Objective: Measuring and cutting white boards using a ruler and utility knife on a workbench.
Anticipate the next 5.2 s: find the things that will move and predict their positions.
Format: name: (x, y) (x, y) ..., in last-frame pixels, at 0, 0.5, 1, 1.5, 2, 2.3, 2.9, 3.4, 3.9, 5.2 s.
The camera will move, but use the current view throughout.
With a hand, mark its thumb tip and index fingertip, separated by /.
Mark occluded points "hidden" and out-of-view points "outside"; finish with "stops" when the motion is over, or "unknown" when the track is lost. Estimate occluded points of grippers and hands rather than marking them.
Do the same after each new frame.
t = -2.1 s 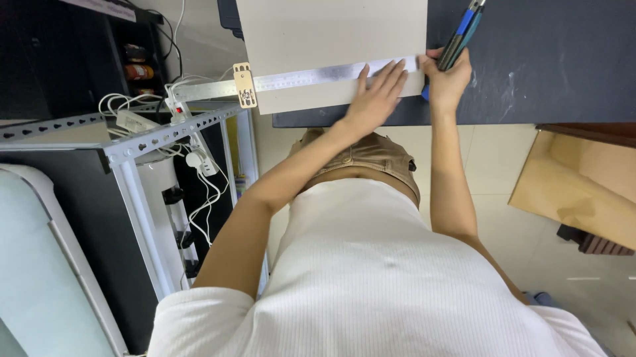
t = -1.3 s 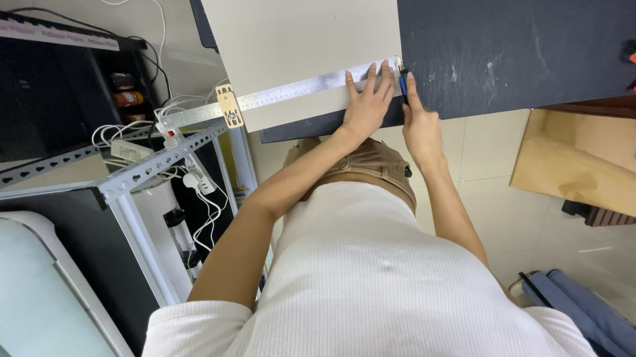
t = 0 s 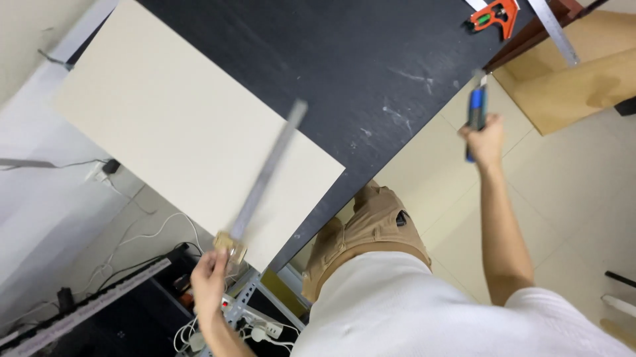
large white board: (194, 134) (194, 134) (194, 134) (225, 159) (222, 172) (223, 166) (213, 155) stops
blue utility knife: (476, 114) (565, 9) (521, 34) (330, 121) (295, 134) (259, 98) (230, 84) stops
steel ruler with brass stop: (256, 196) (364, 36) (408, 1) stops
long steel ruler: (554, 30) outside outside (255, 86) (227, 116) (232, 119) (230, 100) (227, 100) (229, 101) (215, 82)
left hand: (224, 249)/(230, 256) (388, 86)/(377, 79) (320, 110)/(307, 97) (236, 218)/(214, 228) (232, 217)/(197, 220) (220, 117)/(191, 104) (224, 96)/(166, 65) (222, 96)/(166, 67) (222, 95)/(168, 67) (227, 91)/(168, 54)
right hand: (462, 130)/(478, 125) (549, 36)/(570, 18) (506, 52)/(502, 29) (331, 145)/(327, 125) (301, 154)/(301, 139) (266, 111)/(262, 93) (250, 96)/(230, 79) (247, 95)/(229, 75) (247, 95)/(229, 77) (259, 97)/(231, 81)

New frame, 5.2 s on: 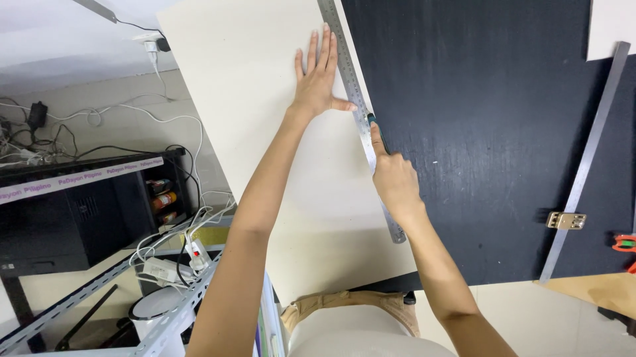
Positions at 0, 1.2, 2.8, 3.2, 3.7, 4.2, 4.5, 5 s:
blue utility knife: (373, 124) (372, 130) hidden (369, 147) outside (353, 83) (384, 139) outside
long steel ruler: (362, 119) (365, 128) (361, 112) (364, 123) (362, 106) (365, 119) (362, 113) (362, 102)
right hand: (391, 169)/(376, 126) (387, 152)/(375, 122) outside (378, 159)/(372, 134) outside (373, 110)/(356, 76) (395, 141)/(382, 116) outside

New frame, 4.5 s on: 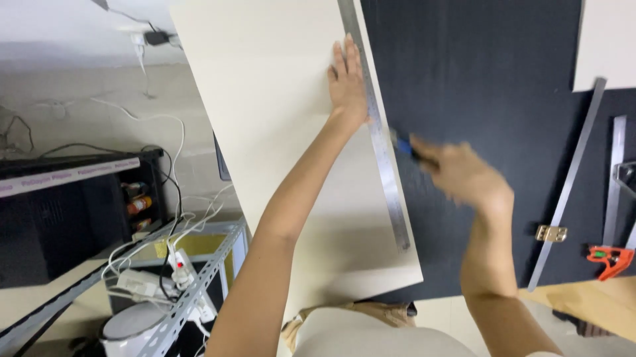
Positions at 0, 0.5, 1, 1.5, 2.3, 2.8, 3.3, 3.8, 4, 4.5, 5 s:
blue utility knife: (410, 151) outside (401, 162) outside (401, 166) (472, 249) (434, 292) stops
long steel ruler: (376, 124) (376, 113) (376, 124) (374, 107) (378, 135) (393, 199) (403, 246) (405, 247) (408, 246) (405, 233) (406, 231)
left hand: (366, 126)/(357, 49) (365, 124)/(361, 51) (365, 116)/(358, 49) (367, 122)/(361, 48) (369, 126)/(359, 51) (381, 180)/(373, 116) (392, 224)/(379, 171) (399, 227)/(385, 176) (401, 224)/(388, 174) (398, 226)/(390, 171) (399, 229)/(390, 175)
right hand: (424, 154)/(408, 129) (369, 1)/outside (416, 179)/(403, 156) outside (422, 203)/(405, 166) (466, 264)/(471, 250) (438, 313)/(442, 294) (436, 321)/(440, 293) (449, 327)/(440, 293) stops

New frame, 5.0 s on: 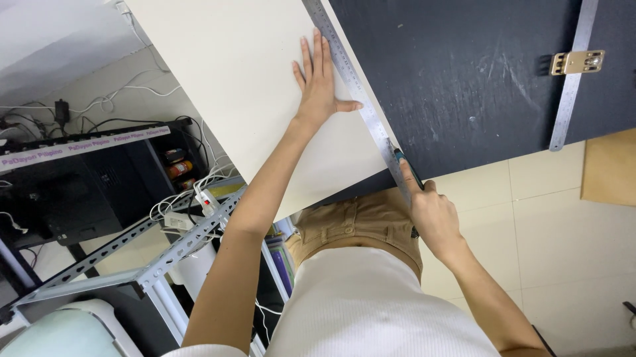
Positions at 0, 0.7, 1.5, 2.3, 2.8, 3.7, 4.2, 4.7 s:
blue utility knife: (404, 164) (403, 162) (331, 29) (407, 136) (328, 27) (405, 165) (328, 10) hidden
long steel ruler: (366, 107) (367, 108) (376, 121) (381, 132) (377, 120) (377, 127) (374, 117) (378, 123)
left hand: (363, 110)/(322, 40) (362, 111)/(326, 40) (361, 109)/(334, 40) (364, 110)/(332, 52) (363, 110)/(337, 40) (362, 109)/(331, 44) (364, 115)/(335, 46) (364, 112)/(337, 43)
right hand: (431, 203)/(407, 163) (431, 204)/(407, 162) (346, 47)/(333, 21) (423, 156)/(412, 122) (340, 36)/(321, 6) (413, 171)/(402, 146) (346, 31)/outside unknown

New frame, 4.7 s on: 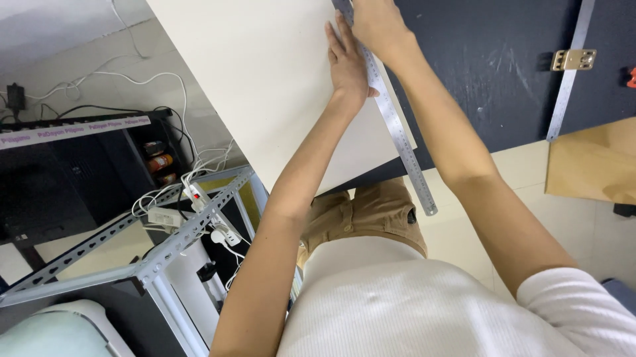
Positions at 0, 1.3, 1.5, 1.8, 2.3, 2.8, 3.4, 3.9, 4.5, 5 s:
large white board: (280, 89) (280, 89) (280, 89) (280, 89) (280, 89) (280, 89) (274, 32) (263, 50) (281, 28) (345, 65)
blue utility knife: hidden outside (366, 26) (411, 151) (397, 41) (545, 132) outside outside (509, 93) outside
long steel ruler: (386, 107) (384, 96) (385, 104) (384, 108) (340, 58) (352, 117) (352, 117) (352, 117) (439, 55) outside
thin white board strip: hidden hidden hidden hidden (364, 13) (568, 49) outside outside stops
left hand: (372, 96)/(351, 24) (373, 93)/(351, 19) (373, 93)/(347, 19) (370, 93)/(345, 22) (367, 108)/(324, 48) (317, 127)/(289, 97) (249, 120)/(235, 111) (228, 130)/(224, 120) (285, 135)/(277, 130) (391, 144)/(387, 146)

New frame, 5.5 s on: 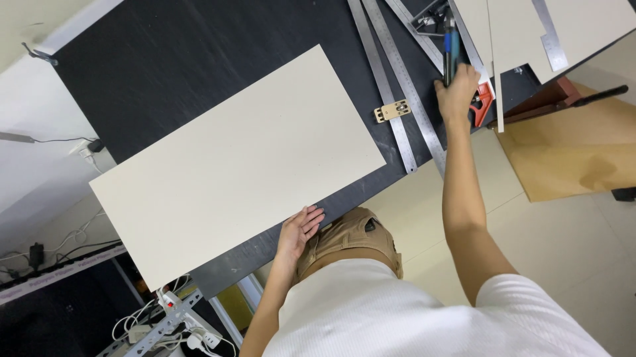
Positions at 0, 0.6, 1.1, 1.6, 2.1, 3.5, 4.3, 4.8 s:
large white board: (240, 167) (242, 171) (242, 171) (242, 171) (220, 175) (205, 185) (201, 182) (209, 177)
blue utility knife: (450, 52) (457, 26) (454, 45) (492, 59) (448, 123) (240, 180) (237, 178) (224, 163)
orange combination square: (482, 97) (482, 97) (482, 97) (466, 101) (410, 124) (96, 213) (107, 195) (100, 194)
left hand: (306, 207)/(316, 208) (301, 209)/(312, 210) (299, 211)/(311, 210) (297, 210)/(309, 208) (364, 204)/(366, 173) (78, 217)/(81, 218) (88, 189)/(90, 195) (98, 193)/(84, 202)
right hand: (436, 85)/(451, 74) (426, 62)/(437, 52) (433, 73)/(444, 63) (470, 97)/(484, 86) (413, 141)/(429, 133) (228, 193)/(233, 192) (225, 190)/(230, 190) (223, 181)/(227, 178)

